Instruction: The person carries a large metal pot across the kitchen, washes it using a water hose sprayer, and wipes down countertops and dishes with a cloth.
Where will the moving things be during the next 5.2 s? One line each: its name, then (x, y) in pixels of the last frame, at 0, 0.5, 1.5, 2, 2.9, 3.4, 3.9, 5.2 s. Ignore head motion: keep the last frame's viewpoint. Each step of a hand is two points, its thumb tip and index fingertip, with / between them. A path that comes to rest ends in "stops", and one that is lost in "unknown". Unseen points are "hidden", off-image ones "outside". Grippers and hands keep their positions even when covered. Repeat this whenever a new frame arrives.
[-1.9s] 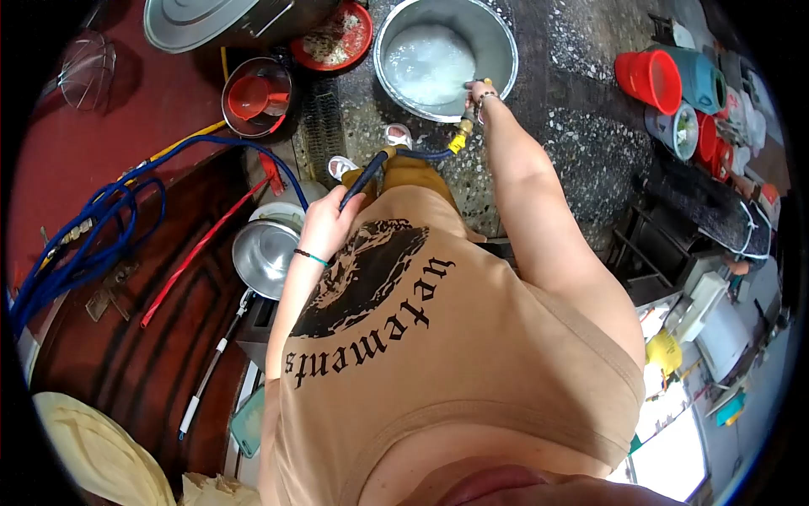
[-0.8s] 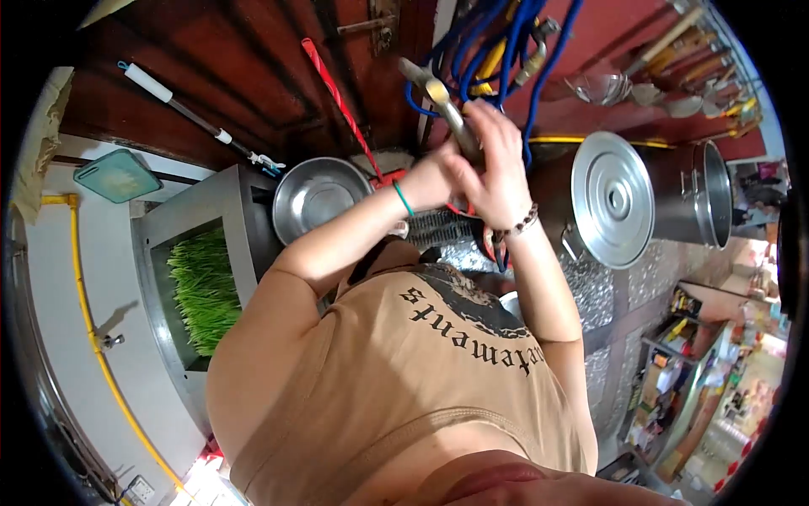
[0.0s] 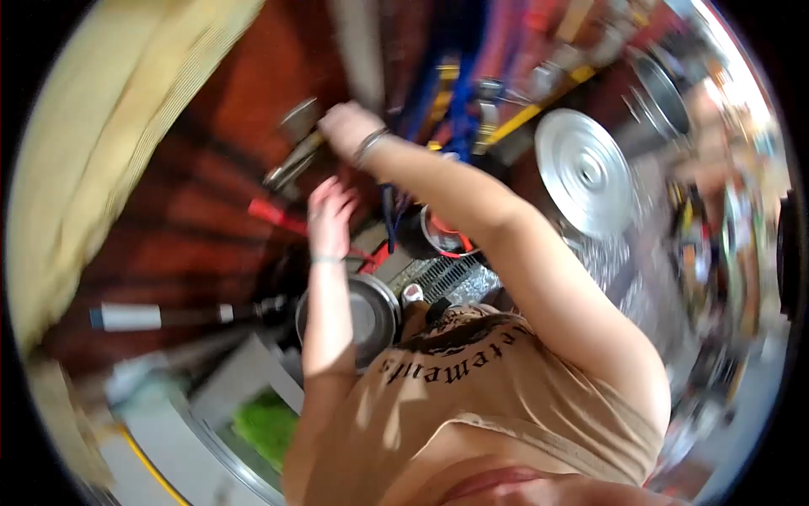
blue hose with metal sprayer: (301, 154) (347, 177) hidden hidden hidden hidden hidden hidden
left hand: (335, 192)/(335, 179) (474, 293)/(477, 288) (618, 420)/(621, 415) (661, 410)/(660, 407) (718, 287)/(716, 280) (722, 236)/(720, 230) (681, 186)/(677, 185) (727, 101)/(726, 100)
right hand: (338, 134)/(334, 132) (524, 340)/(523, 332) (619, 436)/(618, 434) (669, 418)/(674, 410) (705, 325)/(707, 318) (721, 254)/(720, 257) (701, 231)/(700, 233) (730, 122)/(730, 122)

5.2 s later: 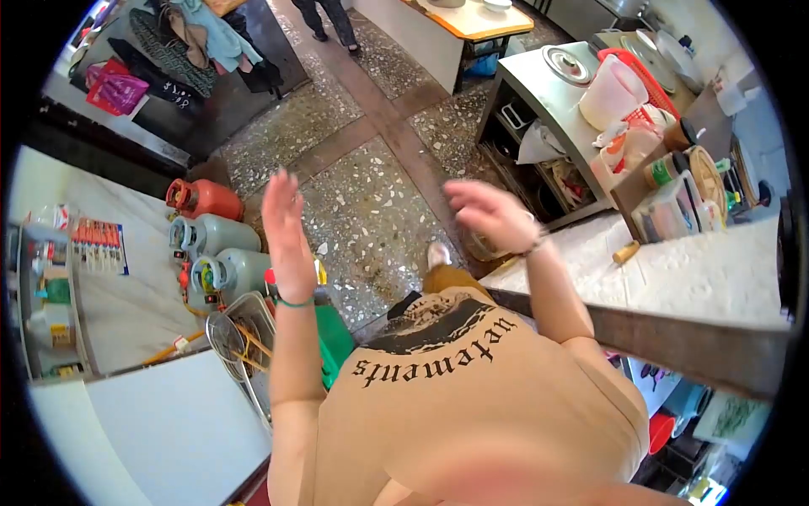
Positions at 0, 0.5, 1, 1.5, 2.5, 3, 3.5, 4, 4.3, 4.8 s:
right hand: (462, 218)/(452, 190) outside unknown

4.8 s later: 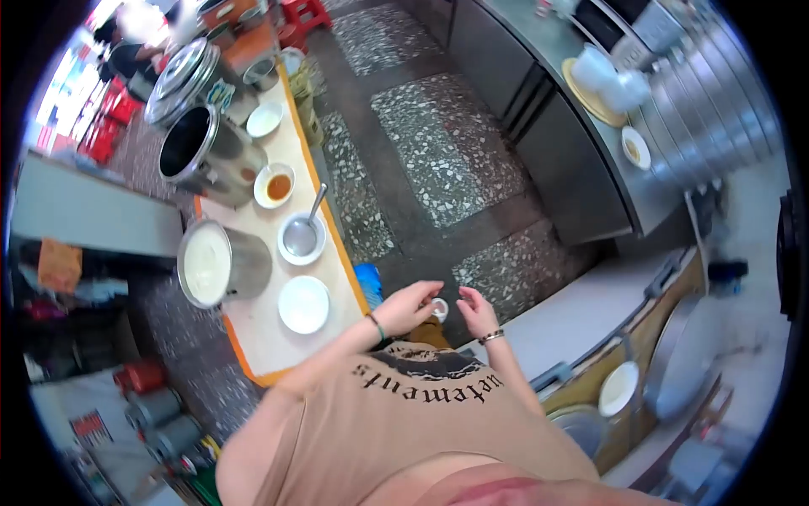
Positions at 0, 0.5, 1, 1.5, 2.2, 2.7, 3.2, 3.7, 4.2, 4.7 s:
left hand: (430, 305)/(435, 284) (438, 207)/(431, 181) (375, 28)/(368, 19) outside outside outside outside outside outside outside
right hand: (459, 304)/(463, 291) (483, 218)/(482, 198) (431, 34)/(432, 40) outside outside outside outside outside outside outside

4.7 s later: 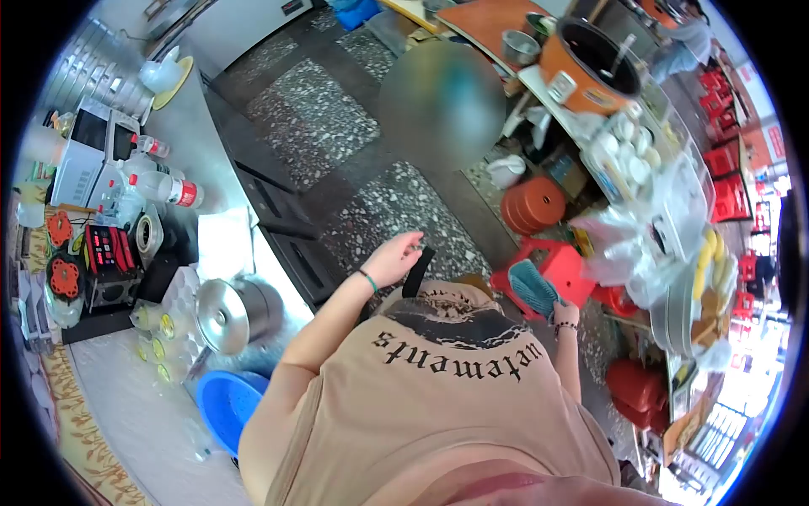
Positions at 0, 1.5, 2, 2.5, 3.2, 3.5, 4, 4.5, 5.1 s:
teal striped cloth: (533, 288) outside outside outside outside outside outside outside outside
left hand: (418, 257)/(423, 237) outside outside outside outside outside outside outside outside
right hand: (554, 303)/(559, 302) outside outside outside outside outside outside outside outside

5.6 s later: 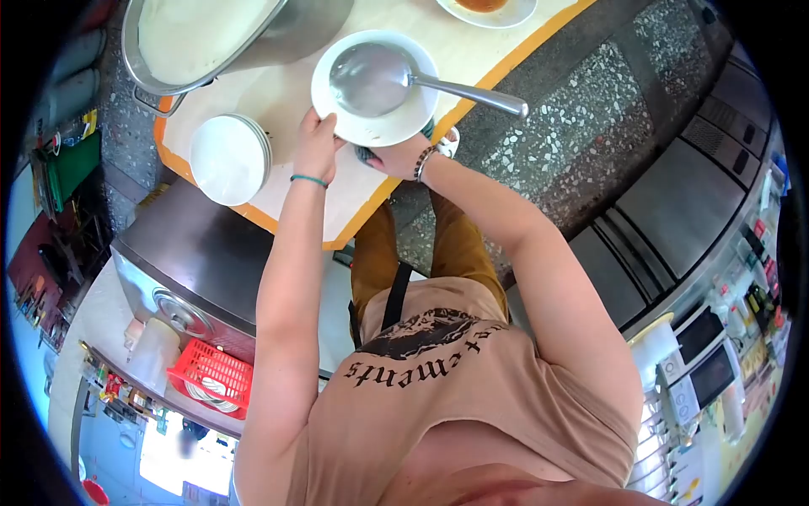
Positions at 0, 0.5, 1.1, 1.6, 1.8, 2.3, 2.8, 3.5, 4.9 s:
teal striped cloth: (389, 144) (419, 10) (444, 51) (466, 56) stops
white bowl with metal ladle: (374, 89) (344, 133) (338, 118) (331, 120) stops
left hand: (335, 115)/(339, 103) (315, 166)/(316, 152) (317, 155)/(313, 140) (322, 195)/(323, 192) (362, 204)/(355, 194) (443, 264)/(441, 240) (359, 263)/(361, 243) (616, 176)/(596, 152) (530, 184)/(510, 173)
right hand: (372, 158)/(360, 134) (386, 16)/outside (440, 79)/(433, 49) (489, 143)/(495, 115) (547, 230)/(554, 208) (537, 288)/(553, 272) (490, 261)/(499, 235) (668, 169)/(664, 155) (635, 147)/(626, 132)

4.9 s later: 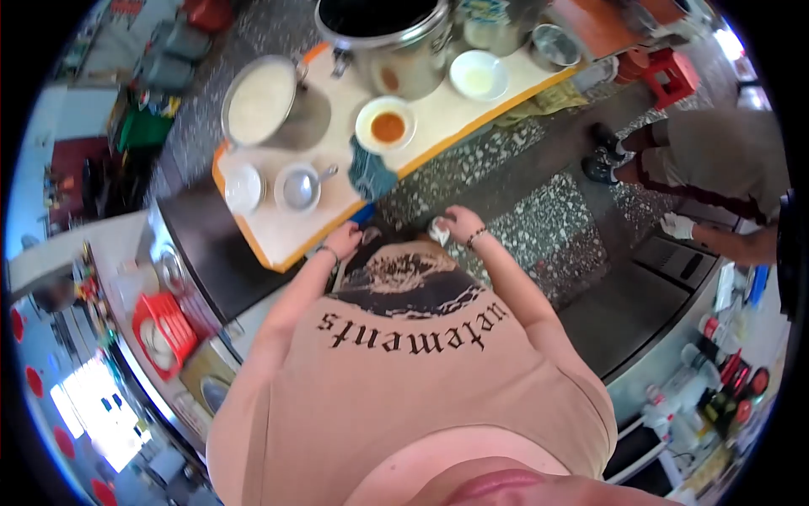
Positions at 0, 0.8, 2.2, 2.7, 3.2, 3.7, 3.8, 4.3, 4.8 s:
teal striped cloth: (369, 172) (371, 159) (345, 100) (425, 127) (390, 127) (352, 62) (355, 49) (341, 79) (449, 115)
white bowl of brown sauce: (386, 125) (386, 125) (344, 142) (351, 141) (350, 149) (347, 146) (345, 144) stops
left hand: (361, 236)/(357, 232) (355, 151)/(352, 144) (318, 149)/(319, 144) (325, 147)/(328, 143) (322, 154)/(326, 148) (321, 156)/(321, 150) (319, 151)/(318, 143) (319, 154)/(320, 151) (327, 152)/(327, 148)
right hand: (446, 222)/(448, 215) (352, 178)/(356, 161) (335, 99)/(339, 77) (416, 120)/(417, 105) (376, 135)/(371, 119) (329, 70)/(344, 54) (331, 56)/(351, 43) (336, 101)/(325, 90) (432, 110)/(438, 95)

